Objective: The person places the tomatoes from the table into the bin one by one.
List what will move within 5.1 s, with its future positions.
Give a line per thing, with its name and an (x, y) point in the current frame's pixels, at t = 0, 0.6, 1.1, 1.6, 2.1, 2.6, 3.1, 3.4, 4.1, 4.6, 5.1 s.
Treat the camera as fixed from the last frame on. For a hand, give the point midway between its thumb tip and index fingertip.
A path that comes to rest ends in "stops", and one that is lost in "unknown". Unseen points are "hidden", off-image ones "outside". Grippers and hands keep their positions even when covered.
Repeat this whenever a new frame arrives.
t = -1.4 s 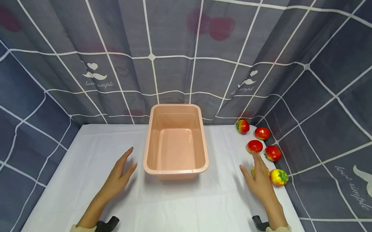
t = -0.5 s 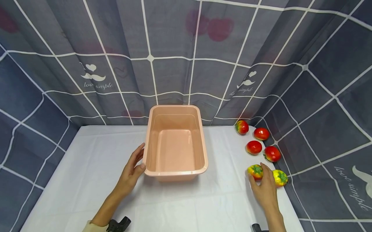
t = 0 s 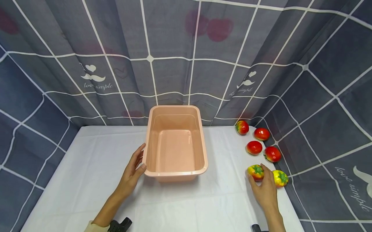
yellow-red tomato: (256, 173) (254, 172) (248, 166) (236, 156) (225, 147) (211, 139) (192, 135) (183, 135) (166, 155) stops
right hand: (256, 172) (255, 172) (249, 165) (237, 155) (225, 147) (210, 138) (191, 135) (180, 135) (175, 134) (181, 136) (207, 137)

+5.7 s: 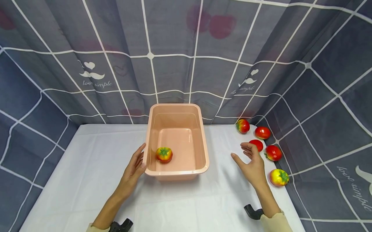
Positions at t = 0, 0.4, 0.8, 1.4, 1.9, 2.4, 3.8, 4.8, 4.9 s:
yellow-red tomato: (279, 177) (279, 177) (279, 175) (279, 176) (279, 177) (278, 174) (241, 152) (205, 136) (200, 135)
right hand: (238, 150) (257, 157) (276, 167) (279, 172) (279, 174) (278, 171) (238, 148) (199, 134) (194, 134)

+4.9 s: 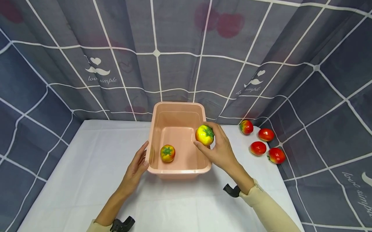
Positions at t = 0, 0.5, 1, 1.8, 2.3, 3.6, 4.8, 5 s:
yellow-red tomato: (205, 135) (191, 134) (188, 136) (186, 145) stops
right hand: (198, 134) (184, 135) (183, 132) (198, 130) (226, 130) (256, 145) stops

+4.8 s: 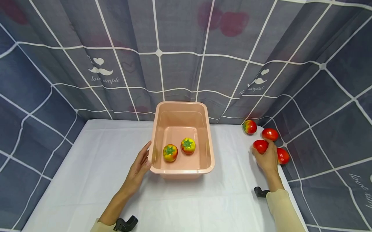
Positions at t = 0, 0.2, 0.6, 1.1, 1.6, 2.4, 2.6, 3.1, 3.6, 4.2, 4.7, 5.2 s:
red tomato: (260, 146) (259, 146) (254, 144) (244, 138) (231, 133) (202, 123) (196, 125) (191, 125) (176, 128) stops
right hand: (261, 145) (260, 144) (255, 141) (244, 136) (232, 131) (200, 123) (193, 124) (188, 125) (192, 123) (210, 123) (235, 129) (258, 141)

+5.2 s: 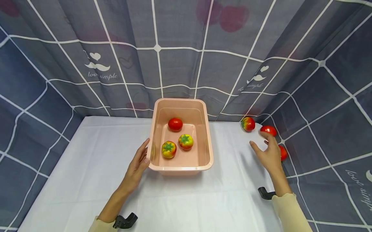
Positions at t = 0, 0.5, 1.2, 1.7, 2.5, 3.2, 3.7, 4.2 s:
red tomato: (282, 153) (279, 152) (276, 152) (276, 152) (264, 148) (243, 142) (231, 135) (219, 126)
right hand: (257, 138) (280, 149) (278, 151) (279, 151) (265, 148) (244, 141) (232, 135) (219, 127)

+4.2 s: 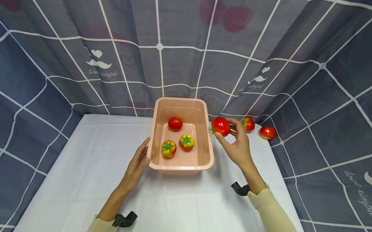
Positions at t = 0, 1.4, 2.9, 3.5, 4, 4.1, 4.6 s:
red tomato: (220, 126) (192, 116) (191, 127) stops
right hand: (220, 127) (189, 117) (209, 115) (232, 114) (244, 118) (244, 119) (246, 124)

